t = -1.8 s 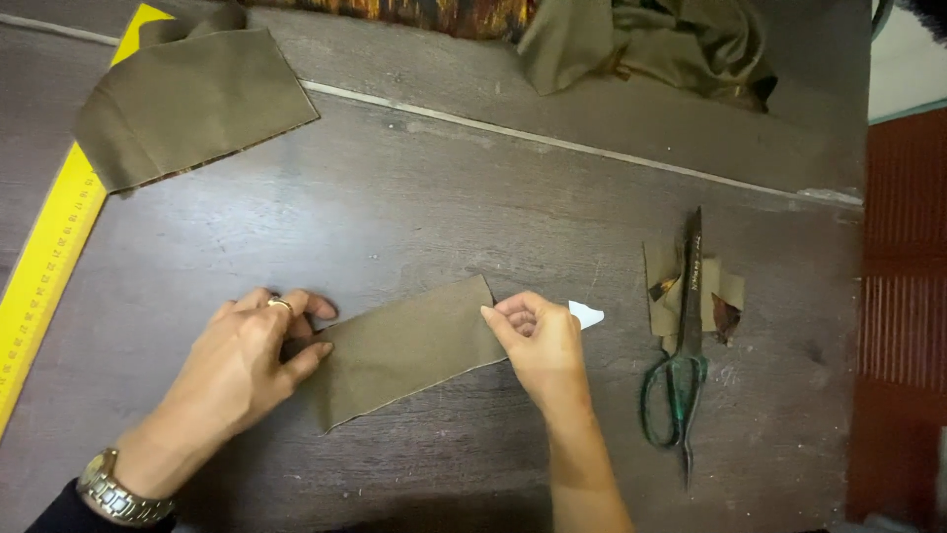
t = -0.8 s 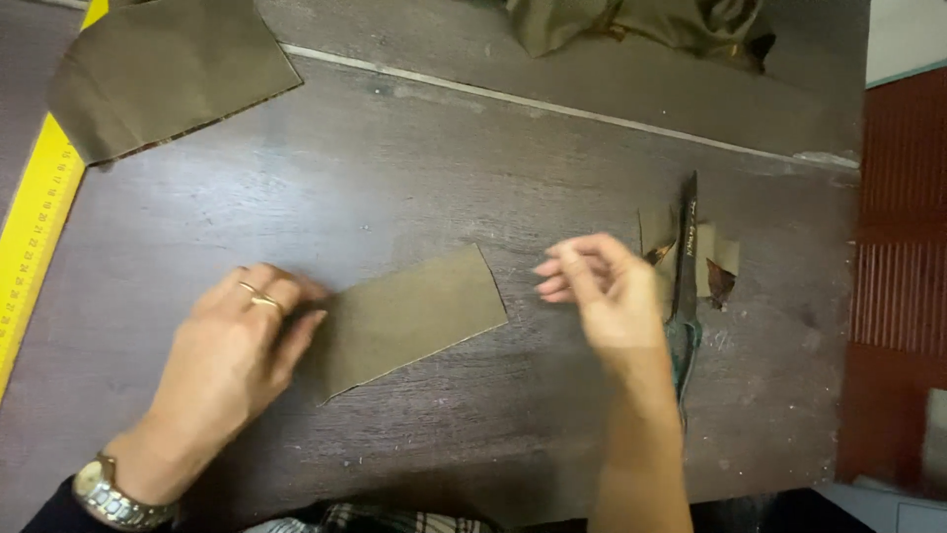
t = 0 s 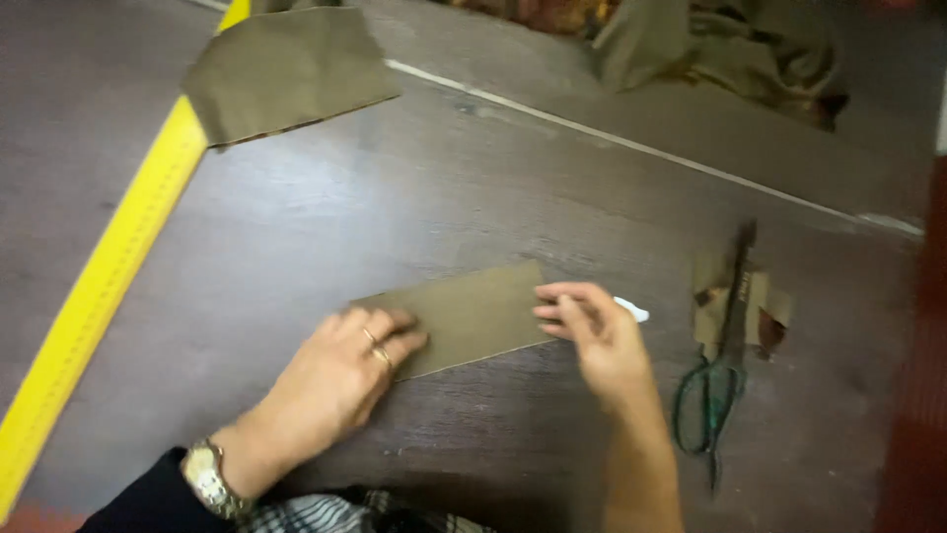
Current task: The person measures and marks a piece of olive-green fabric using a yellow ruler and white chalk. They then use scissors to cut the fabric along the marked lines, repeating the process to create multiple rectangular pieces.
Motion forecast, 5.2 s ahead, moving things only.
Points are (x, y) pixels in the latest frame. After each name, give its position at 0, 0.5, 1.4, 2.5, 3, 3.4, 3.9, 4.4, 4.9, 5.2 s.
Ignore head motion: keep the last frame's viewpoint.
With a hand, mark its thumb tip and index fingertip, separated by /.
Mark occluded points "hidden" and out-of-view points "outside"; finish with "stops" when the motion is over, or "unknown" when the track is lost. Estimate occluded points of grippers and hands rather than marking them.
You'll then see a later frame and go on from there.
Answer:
long yellow ruler: (115, 259) (115, 259) (105, 233) (229, 346) stops
white tailor's chalk: (632, 309) (632, 309) (625, 312) (628, 280) (617, 278) (613, 279) (601, 278) (596, 276) (591, 277) (570, 287)
left hand: (393, 358)/(419, 334) (392, 376)/(405, 330) (224, 236)/(182, 191) (268, 342)/(288, 301) (312, 328)/(337, 288) (315, 327)/(339, 289) (321, 324)/(343, 289) stops
right hand: (561, 301)/(540, 298) (537, 300)/(516, 296) (639, 309)/(647, 300) (631, 287)/(637, 281) (620, 284)/(624, 279) (616, 285)/(620, 279) (605, 279)/(612, 276) (601, 280)/(607, 275) (597, 281)/(602, 274) (571, 294)/(579, 285)

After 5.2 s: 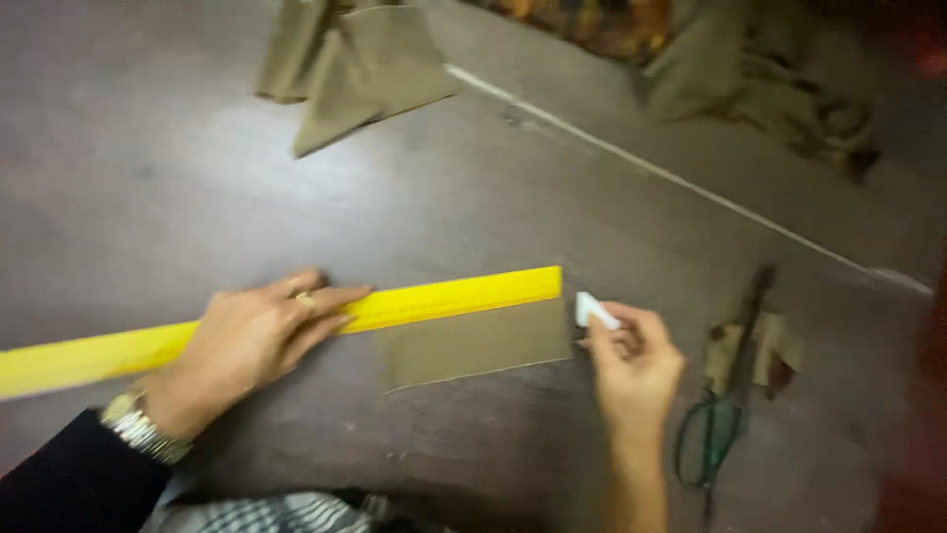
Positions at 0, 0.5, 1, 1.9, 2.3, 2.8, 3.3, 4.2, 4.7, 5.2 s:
long yellow ruler: (252, 333) (351, 311) (359, 313) (260, 432) (219, 447) (270, 419) (362, 392) (322, 133) (680, 372) (708, 374)
white tailor's chalk: (593, 311) (570, 312) (566, 316) (602, 357) (599, 360) (577, 363) (574, 361) (654, 370) (656, 380) (643, 373)
left hand: (343, 324)/(366, 288) (333, 330)/(352, 287) (339, 335)/(351, 288) (345, 370)/(370, 339) (343, 372)/(371, 337) (343, 373)/(368, 336) (338, 379)/(350, 333) (279, 153)/(277, 124) (548, 315)/(526, 306) (558, 325)/(537, 307)
right hand: (592, 318)/(600, 309) (573, 318)/(568, 311) (570, 321)/(565, 321) (600, 363)/(606, 355) (594, 364)/(601, 357) (577, 366)/(581, 362) (573, 364)/(573, 358) (648, 375)/(653, 369) (654, 384)/(663, 380) (643, 379)/(647, 374)

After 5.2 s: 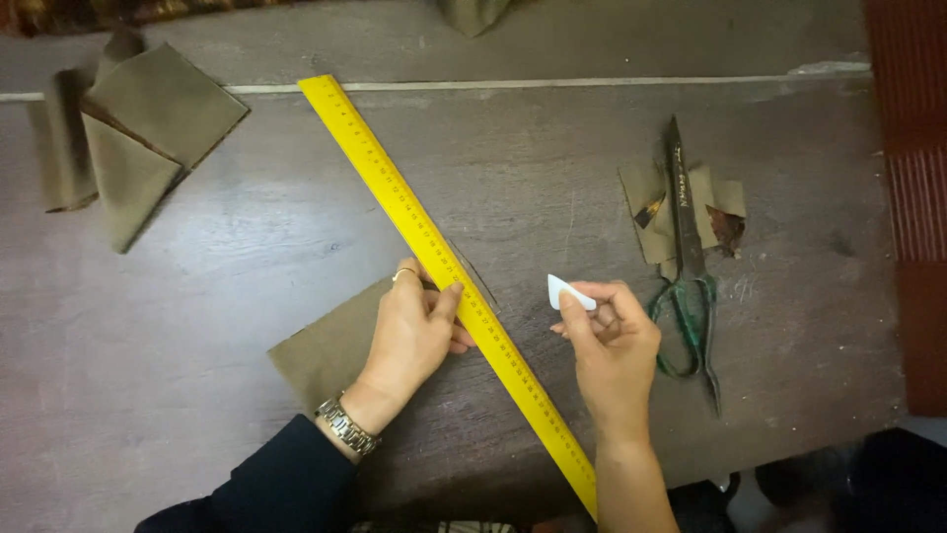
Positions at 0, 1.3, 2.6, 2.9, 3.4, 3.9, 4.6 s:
long yellow ruler: (463, 301) (435, 269) (84, 341) (2, 316) stops
white tailor's chalk: (567, 293) (455, 242) (532, 280) stops
green-handled scissors: (691, 266) (691, 266) (687, 268) (710, 281) (637, 397) (608, 395) (574, 372)
left hand: (461, 286)/(443, 275) (460, 273)/(443, 271) (67, 364)/(36, 347) (266, 335)/(280, 319) (423, 302)/(447, 278) (445, 304)/(428, 232) (444, 298)/(428, 226)
right hand: (562, 301)/(569, 293) (459, 250)/(461, 248) (678, 332)/(718, 277) (679, 314)/(708, 273) (650, 403)/(629, 434) (641, 408)/(602, 430) (565, 385)/(566, 420)

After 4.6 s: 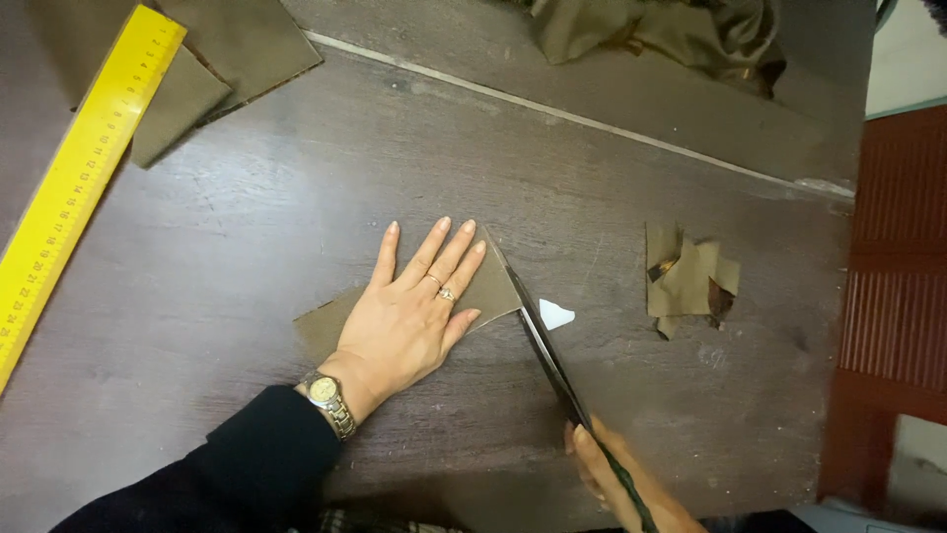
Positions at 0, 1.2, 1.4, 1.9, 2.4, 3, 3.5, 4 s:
green-handled scissors: (582, 415) (560, 389) (562, 391) (555, 383) (598, 223) (585, 175) stops
bunch of small olive fabric scraps: (690, 278) (690, 278) (690, 278) (690, 278) (690, 278) (690, 278) (675, 261) (760, 240)
left hand: (480, 316)/(487, 244) (480, 317)/(474, 238) (479, 317)/(474, 238) (477, 318)/(472, 240) (478, 316)/(477, 243) (416, 348)/(444, 274) (338, 405)/(344, 335) (279, 366)/(293, 337)
right hand: (572, 426)/(560, 459) (544, 391)/(532, 381) (544, 395)/(527, 413) (518, 386)/(532, 385) (577, 261)/(604, 226) (507, 271)/(511, 283) (655, 265)/(678, 233) (793, 226)/(751, 248)

